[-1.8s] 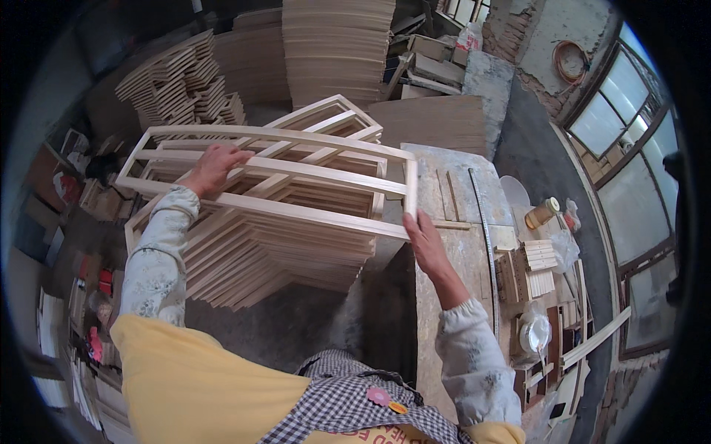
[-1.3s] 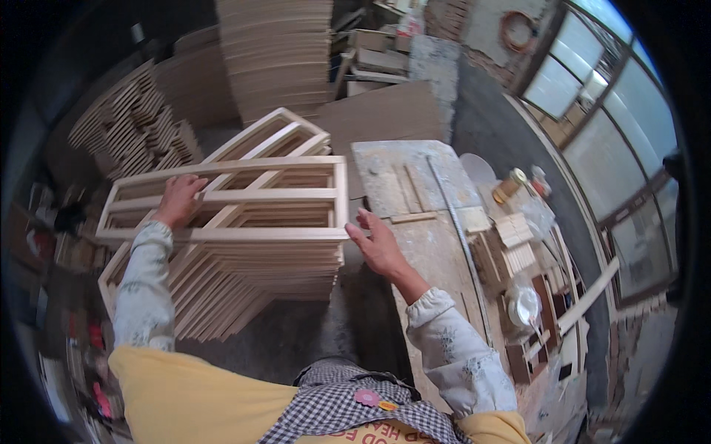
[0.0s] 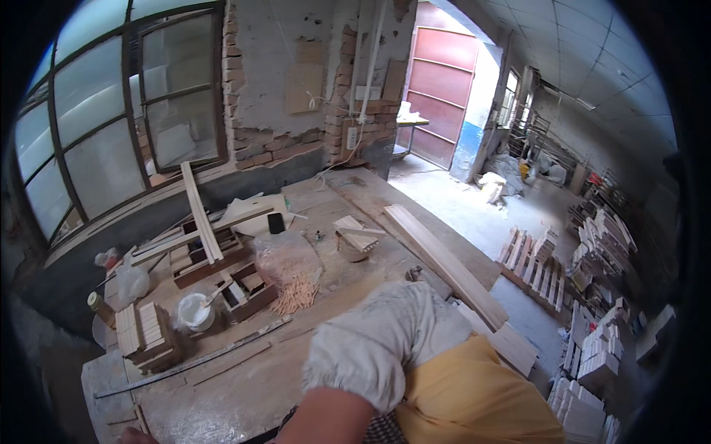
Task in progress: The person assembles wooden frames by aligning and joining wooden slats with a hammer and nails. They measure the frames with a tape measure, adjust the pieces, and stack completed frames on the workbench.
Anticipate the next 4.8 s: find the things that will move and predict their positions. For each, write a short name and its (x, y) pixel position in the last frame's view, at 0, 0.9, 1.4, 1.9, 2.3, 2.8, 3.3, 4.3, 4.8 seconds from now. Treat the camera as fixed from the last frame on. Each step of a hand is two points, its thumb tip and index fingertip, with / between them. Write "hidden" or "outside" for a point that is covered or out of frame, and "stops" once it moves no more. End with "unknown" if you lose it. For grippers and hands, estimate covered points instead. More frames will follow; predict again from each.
long curved wooden slat: (442, 270) (442, 270) (442, 270) (442, 270) (446, 277) (440, 283) (419, 269) (417, 261) (373, 333)
long curved wooden slat: (439, 273) (439, 273) (439, 273) (439, 273) (442, 280) (434, 286) (412, 271) (409, 261) (376, 337)
left hand: outside (179, 379)/(177, 361) (287, 400)/(294, 398) (319, 369)/(322, 368) (384, 340)/(384, 340) (430, 327)/(431, 331) (413, 267)/(429, 273) (416, 258)/(422, 266) (335, 390)/(342, 378)

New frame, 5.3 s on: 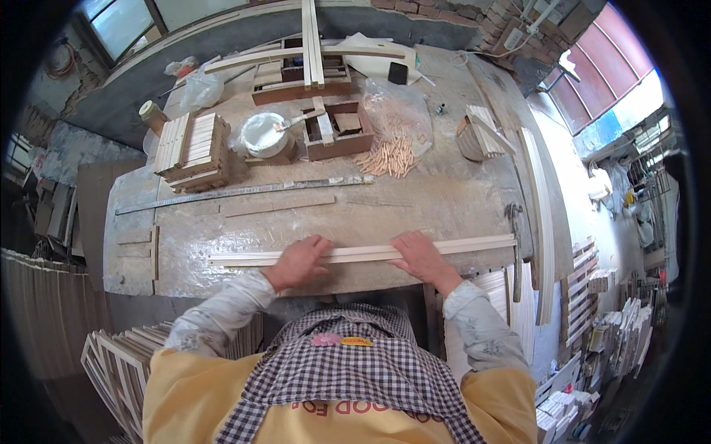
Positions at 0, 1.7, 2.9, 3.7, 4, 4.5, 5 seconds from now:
long curved wooden slat: (362, 250) (372, 234) stops
long curved wooden slat: (362, 258) (372, 240) stops
long wooden slat with end holes: (308, 42) (313, 33) (252, 69) (246, 81) (324, 103) (463, 206) (434, 316)
short doweled wooden crosspiece: hidden (480, 151) (383, 134) (401, 183) (444, 211) (509, 317) (437, 312)
short doweled wooden crosspiece: hidden (489, 152) (402, 140) (420, 191) (458, 221) (488, 326) (464, 310)
left hand: (325, 272)/(326, 249) (303, 77)/(291, 85) (264, 74)/(276, 78) (294, 95)/(300, 105) (360, 117)/(362, 128) (452, 146)/(460, 152) (417, 319)/(425, 312)
right hand: (394, 265)/(394, 245) (495, 154)/(493, 155) (383, 158)/(387, 137) (393, 209)/(415, 187) (436, 233)/(451, 217) (474, 335)/(477, 332) (460, 327)/(461, 321)

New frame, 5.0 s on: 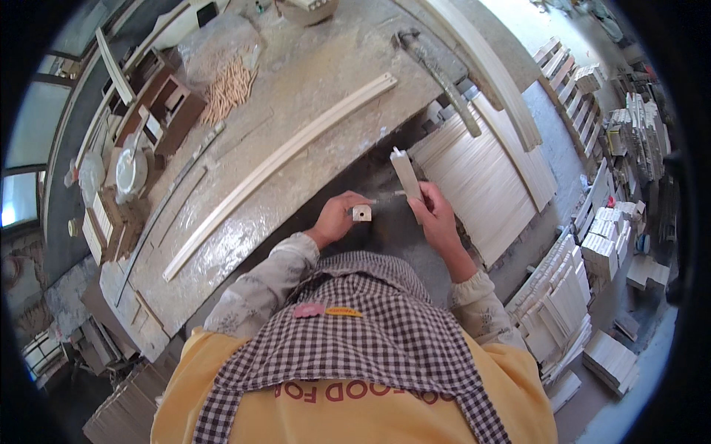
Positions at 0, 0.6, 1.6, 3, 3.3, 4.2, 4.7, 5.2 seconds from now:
long wooden slat with end holes: (362, 211) (357, 215) (356, 222) (249, 224) (259, 212) (250, 212) (256, 167) (260, 165)
short doweled wooden crosspiece: (383, 195) hidden (351, 198) (135, 318) (145, 316) (138, 320) (134, 310) (142, 305)
short doweled wooden crosspiece: (407, 180) (358, 203) (360, 246) (399, 121) (388, 114) (383, 110) (399, 44) (395, 49)
left hand: (366, 216)/(369, 204) (367, 221)/(368, 209) (342, 241)/(345, 236) (235, 247)/(223, 245) (217, 259)/(202, 262) (212, 262)/(198, 264) (212, 228)/(204, 224) (220, 223)/(213, 218)
right hand: (411, 202)/(412, 193) (374, 217)/(372, 203) (378, 248)/(376, 239) (285, 203)/(274, 174) (394, 100)/(399, 100) (378, 116)/(376, 120) (393, 64)/(391, 55) (389, 66)/(396, 63)

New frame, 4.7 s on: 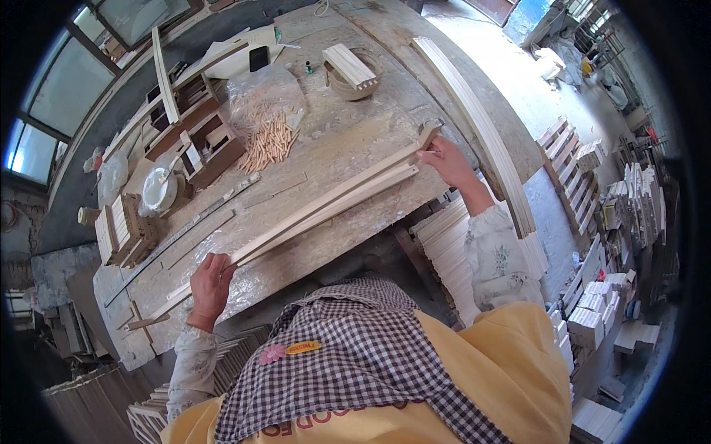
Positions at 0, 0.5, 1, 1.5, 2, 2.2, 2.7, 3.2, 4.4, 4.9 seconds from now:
long curved wooden slat: (300, 224) (300, 224) (300, 224) (300, 224) (300, 224) (300, 224) (300, 224) (270, 205) (277, 225) (267, 215)
long wooden slat with end holes: (287, 225) (290, 224) (268, 230) (256, 236) (256, 235) (267, 229) (257, 234) (284, 229) (289, 230) (260, 233)
short doweled wooden crosspiece: (144, 322) (153, 320) (133, 307) (143, 299) (144, 298) (150, 293) (150, 296) (137, 297) (143, 311) (145, 293)
short doweled wooden crosspiece: (427, 137) (421, 139) (409, 153) (427, 147) (426, 148) (429, 148) (424, 150) (426, 168) (428, 151) (430, 153)
left hand: (234, 269)/(227, 263) (241, 265)/(235, 260) (241, 257)/(236, 254) (250, 248)/(242, 241) (250, 248)/(242, 241) (211, 229)/(198, 216) (218, 227)/(211, 225) (248, 250)/(238, 254) (258, 256)/(251, 248) (211, 268)/(183, 268)
right hand: (418, 155)/(417, 145) (414, 155)/(420, 152) (381, 118)/(382, 114) (374, 143)/(389, 154) (372, 144)/(389, 153) (374, 145)/(391, 153) (377, 145)/(380, 138) (441, 163)/(430, 174) (414, 91)/(414, 89) (404, 118)/(414, 128)

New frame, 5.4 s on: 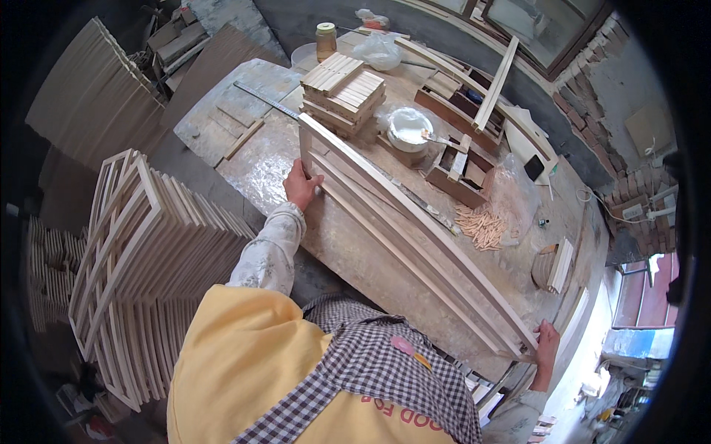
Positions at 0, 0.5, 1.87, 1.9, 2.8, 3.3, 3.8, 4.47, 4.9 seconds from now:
long curved wooden slat: (428, 222) (420, 221) (415, 222) (414, 221) (404, 240) (413, 233) (408, 238) (451, 254) (468, 266)
long curved wooden slat: (400, 261) (400, 261) (401, 259) (401, 259) (393, 261) (399, 257) (389, 249) (407, 252) (385, 234)
long wooden slat with end holes: (411, 243) (402, 242) (405, 239) (404, 238) (397, 251) (405, 246) (399, 244) (455, 270) (450, 269)
short doweled wooden crosspiece: (306, 147) (296, 149) (303, 147) (304, 147) (293, 156) (307, 145) (284, 143) (335, 172) (347, 188)
short doweled wooden crosspiece: (531, 352) (527, 351) (525, 359) (525, 358) (518, 364) (515, 365) (515, 344) (531, 338) (531, 341)
thin flat wooden strip: (372, 194) (372, 194) (372, 194) (372, 194) (372, 194) (382, 194) (372, 243) (480, 265) (522, 308)
claw hammer: (499, 383) (499, 383) (499, 383) (499, 383) (499, 383) (499, 383) (499, 383) (507, 364) (515, 365)
left hand: (319, 177)/(305, 166) (287, 145)/(283, 132) (319, 153)/(309, 150) (319, 152)/(310, 150) (330, 202)/(325, 189) (372, 198)/(374, 192) (360, 252)/(389, 241) (456, 262)/(479, 249) (510, 311)/(516, 301)
right hand: (543, 320)/(535, 333) (540, 321)/(532, 335) (542, 329)/(536, 342) (543, 329)/(536, 342) (539, 338)/(531, 349) (538, 337)/(528, 348) (532, 322)/(528, 328) (486, 371)/(496, 377) (493, 373)/(494, 379)

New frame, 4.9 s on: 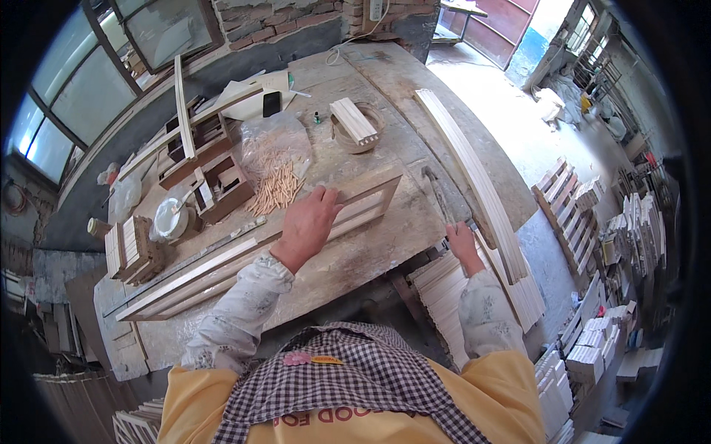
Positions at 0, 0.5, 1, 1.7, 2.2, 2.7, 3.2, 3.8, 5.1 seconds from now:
long curved wooden slat: (261, 242) (261, 242) (260, 242) (213, 264) (183, 277) (180, 286) (178, 294) (243, 328) (255, 343)
long curved wooden slat: (250, 277) (233, 289) (233, 287) (222, 293) (192, 311) (192, 320) (189, 319) (229, 283) (213, 289)
long wooden slat with end holes: (253, 261) (244, 267) (244, 267) (216, 280) (186, 296) (184, 304) (183, 306) (232, 299) (236, 313)
short doweled wooden crosspiece: (142, 319) (144, 315) (144, 310) (133, 325) (133, 320) (141, 325) (140, 327) (137, 341) (157, 346)
short doweled wooden crosspiece: (391, 194) (387, 194) (387, 195) (351, 217) (286, 252) hidden hidden (352, 246) hidden
thin flat wooden strip: (328, 202) (328, 202) (326, 203) (200, 269) (151, 292) (145, 301) (142, 301) (217, 334) (228, 299)
claw hammer: (443, 205) (453, 180) (434, 190) (305, 237) (145, 302) (110, 325) (112, 320) (345, 213) (404, 207)
left hand: (338, 210)/(331, 200) (336, 207)/(331, 195) (337, 207)/(330, 197) (203, 276)/(200, 266) (159, 297)/(154, 286) (158, 294)/(149, 285) (169, 298)/(152, 287) (219, 340)/(214, 335) (238, 322)/(228, 310)
right hand: (444, 229)/(453, 228) (447, 188)/(453, 178) (439, 190)/(446, 177) (327, 214)/(332, 213) (173, 279)/(174, 267) (128, 315)/(121, 295) (129, 309)/(126, 287) (347, 211)/(352, 194) (247, 241)/(239, 228)

